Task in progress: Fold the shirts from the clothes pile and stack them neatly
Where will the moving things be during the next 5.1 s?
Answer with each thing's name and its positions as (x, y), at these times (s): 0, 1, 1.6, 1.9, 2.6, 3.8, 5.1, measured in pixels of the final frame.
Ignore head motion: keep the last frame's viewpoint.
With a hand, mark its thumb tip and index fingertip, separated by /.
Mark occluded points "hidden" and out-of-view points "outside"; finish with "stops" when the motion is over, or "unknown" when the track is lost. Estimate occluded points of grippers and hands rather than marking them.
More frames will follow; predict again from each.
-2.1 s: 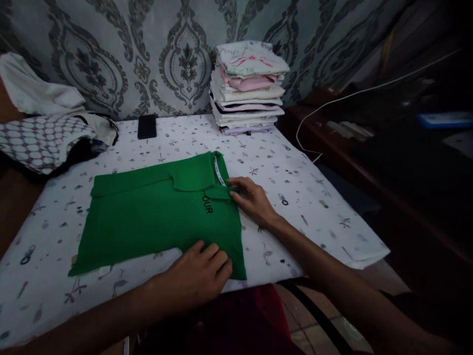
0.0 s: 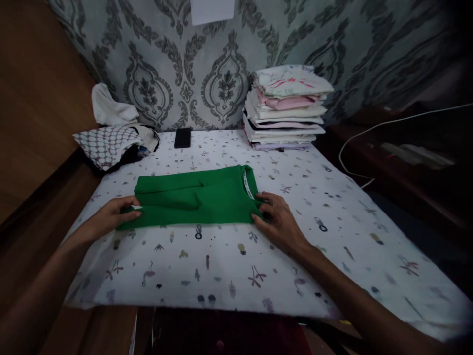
left hand: (145, 215)/(139, 217) (144, 211)/(141, 210) (210, 184)/(201, 183) (214, 185)/(204, 182) (209, 185)/(203, 181) (160, 186)/(164, 178) (134, 211)/(134, 207)
right hand: (254, 214)/(260, 218) (232, 183)/(230, 178) (265, 195)/(258, 188) (262, 200)/(256, 194) (262, 210)/(258, 194) (215, 197)/(211, 182) (172, 210)/(167, 201)

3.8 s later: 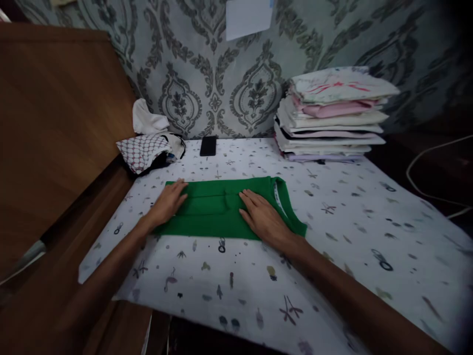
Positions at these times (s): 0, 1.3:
left hand: (185, 193)/(188, 185) (160, 215)/(159, 211)
right hand: (240, 209)/(235, 193) (195, 218)/(190, 209)

